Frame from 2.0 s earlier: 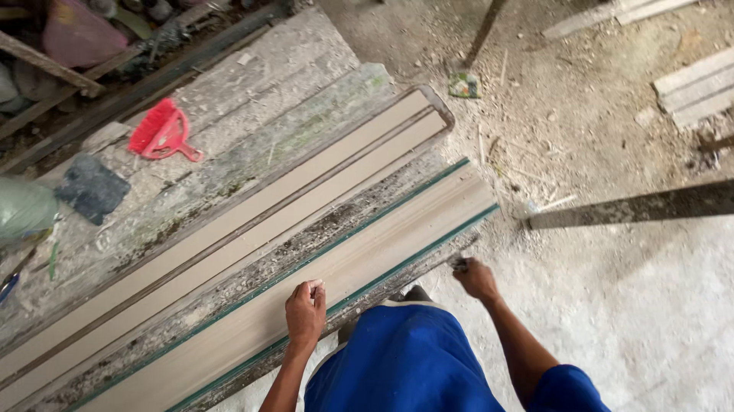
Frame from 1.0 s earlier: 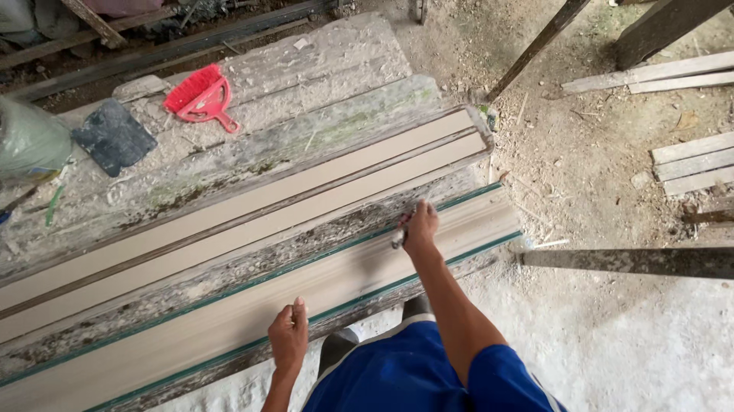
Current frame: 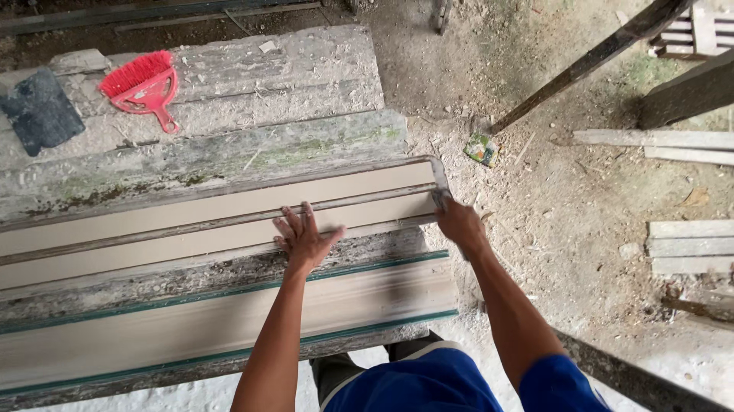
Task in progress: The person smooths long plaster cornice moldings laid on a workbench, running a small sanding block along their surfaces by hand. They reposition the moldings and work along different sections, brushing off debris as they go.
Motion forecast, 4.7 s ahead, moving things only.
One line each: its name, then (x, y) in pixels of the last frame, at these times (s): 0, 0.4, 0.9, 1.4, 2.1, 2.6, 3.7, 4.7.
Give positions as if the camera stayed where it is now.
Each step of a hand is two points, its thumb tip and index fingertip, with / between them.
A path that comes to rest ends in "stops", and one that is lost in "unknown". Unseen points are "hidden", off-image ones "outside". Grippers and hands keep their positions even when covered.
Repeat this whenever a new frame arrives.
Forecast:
small metal hand scraper: (443, 201) (445, 211) (437, 178) (436, 172) (444, 211) (437, 199) (462, 234) (438, 199)
left hand: (345, 234)/(305, 204) (348, 238)/(313, 213) (348, 237)/(312, 211) (344, 241)/(307, 215) (341, 245)/(305, 217) (338, 249)/(304, 226) (341, 247)/(307, 217) (414, 239)/(371, 198)
right hand: (441, 205)/(443, 190) (442, 208)/(442, 199) (435, 190)/(440, 185) (441, 184)/(442, 169) (441, 208)/(444, 210) (436, 208)/(440, 209) (456, 208)/(453, 212) (424, 172)/(419, 186)

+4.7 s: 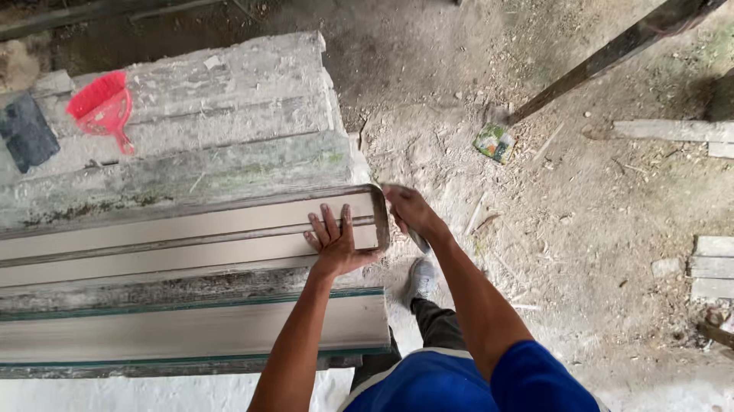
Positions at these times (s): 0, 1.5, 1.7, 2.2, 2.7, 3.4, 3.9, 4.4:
small metal hand scraper: (407, 220) (405, 187) (394, 174) (385, 166) (386, 168) (348, 167) (396, 166) (337, 174)
left hand: (382, 258)/(344, 209) (295, 289)/(250, 295) (297, 282)/(251, 287) (295, 220)/(237, 216) (307, 223)/(248, 220) (304, 221)/(247, 220) stops
right hand: (392, 190)/(390, 203) (405, 195)/(409, 177) (394, 184)/(395, 167) (384, 177)/(381, 163) (381, 183)/(370, 169) (341, 180)/(342, 168) (395, 175)/(388, 171) (344, 185)/(340, 170)

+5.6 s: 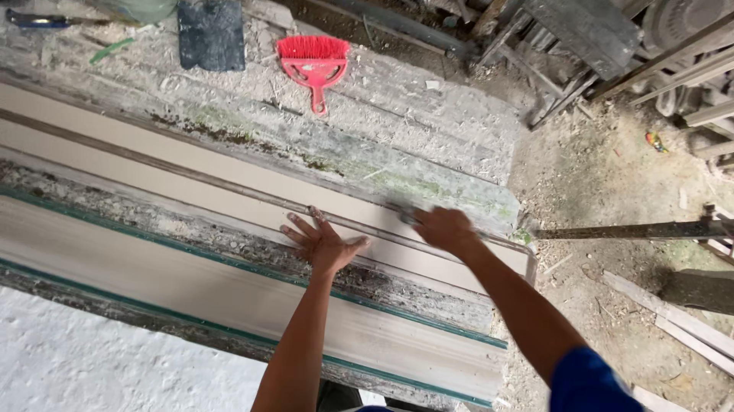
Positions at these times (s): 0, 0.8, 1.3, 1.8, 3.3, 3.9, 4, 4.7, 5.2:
small metal hand scraper: (409, 216) (370, 202) (354, 194) (382, 203) (527, 253) (489, 239) (442, 224) (492, 232) (405, 209)
left hand: (369, 242)/(308, 209) (367, 242)/(305, 212) (367, 243)/(307, 213) (367, 245)/(305, 215) (318, 288)/(274, 284) (319, 286)/(277, 282) (319, 285)/(277, 282) (326, 282)/(286, 277) (350, 291)/(309, 282)
right hand: (415, 228)/(415, 215) (377, 215)/(374, 203) (365, 208)/(368, 198) (396, 213)/(399, 210) (521, 260)/(515, 241) (486, 249)/(483, 233) (448, 236)/(446, 223) (497, 241)/(494, 228) (406, 218)/(406, 205)

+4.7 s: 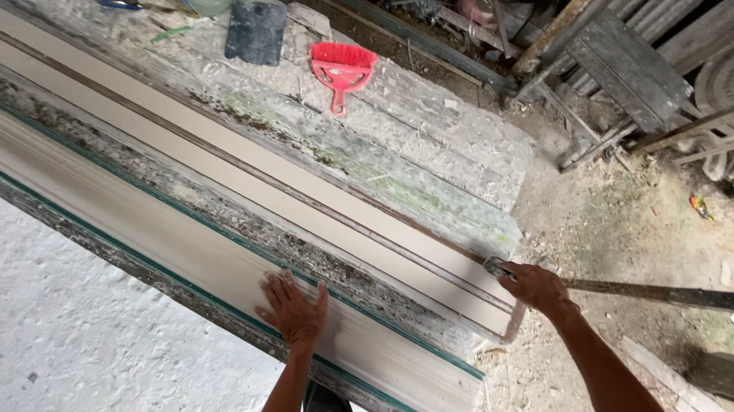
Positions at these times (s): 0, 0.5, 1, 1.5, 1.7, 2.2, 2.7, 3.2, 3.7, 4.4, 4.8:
small metal hand scraper: (499, 268) (411, 227) (425, 236) (323, 183) (407, 224) (350, 200) (343, 195) (317, 179) (313, 177) (308, 177) (333, 190)
left hand: (321, 283)/(284, 271) (342, 297)/(305, 281) (306, 216)/(260, 188) (303, 209)/(251, 173) (304, 213)/(254, 176) (302, 215)/(252, 175) (304, 216)/(253, 179) stops
right hand: (502, 277)/(502, 265) (411, 235)/(414, 223) (415, 238)/(421, 224) (331, 196)/(332, 185) (394, 227)/(396, 211) (345, 206)/(350, 195) (339, 204)/(345, 194) (316, 189)/(320, 181) (310, 187)/(317, 183) (303, 185)/(311, 178) (324, 193)/(328, 183)

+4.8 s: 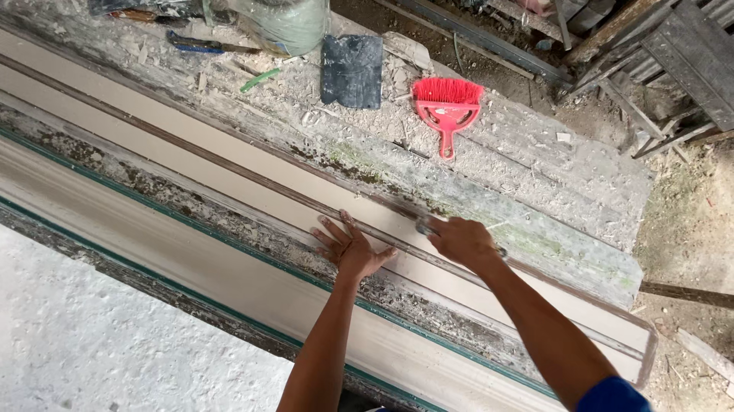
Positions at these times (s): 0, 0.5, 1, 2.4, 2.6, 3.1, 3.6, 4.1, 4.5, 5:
small metal hand scraper: (429, 228) (500, 258) (567, 296) (636, 362) (587, 366) (602, 388) (579, 374) (571, 368) (584, 384) (517, 345)
left hand: (396, 252)/(339, 215) (389, 249)/(331, 209) (410, 261)/(378, 229) (367, 329)/(333, 299) (367, 339)/(318, 312) (363, 343)/(311, 306) (370, 342)/(315, 301) (370, 338)/(320, 301) (371, 340)/(321, 304) (375, 343)/(329, 305)
right hand: (422, 233)/(420, 219) (509, 268)/(502, 261) (567, 278)/(564, 267) (629, 371)/(632, 351) (590, 380)/(593, 361) (597, 398)/(595, 372) (579, 385)/(572, 361) (571, 382)/(555, 359) (581, 393)/(577, 375) (520, 361)/(517, 340)

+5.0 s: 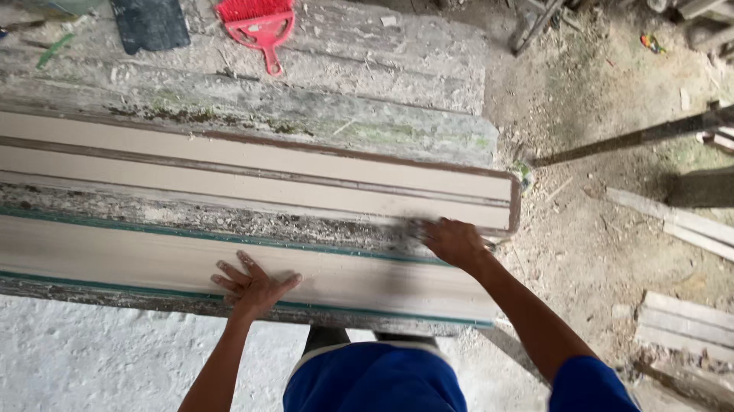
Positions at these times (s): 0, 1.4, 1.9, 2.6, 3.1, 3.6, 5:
small metal hand scraper: (423, 231) (389, 205) (405, 209) (379, 207) (357, 212) (350, 205) (336, 209)
left hand: (292, 272)/(244, 254) (350, 251)/(297, 234) (356, 251)/(304, 233) (357, 253)/(306, 234) (359, 255)/(310, 236) (362, 259)/(316, 239) (363, 265)/(318, 244)
right hand: (427, 243)/(424, 227) (399, 217)/(397, 201) (410, 217)/(408, 199) (388, 218)/(384, 199) (361, 225)/(363, 211) (362, 215)/(352, 200) (351, 223)/(341, 202)

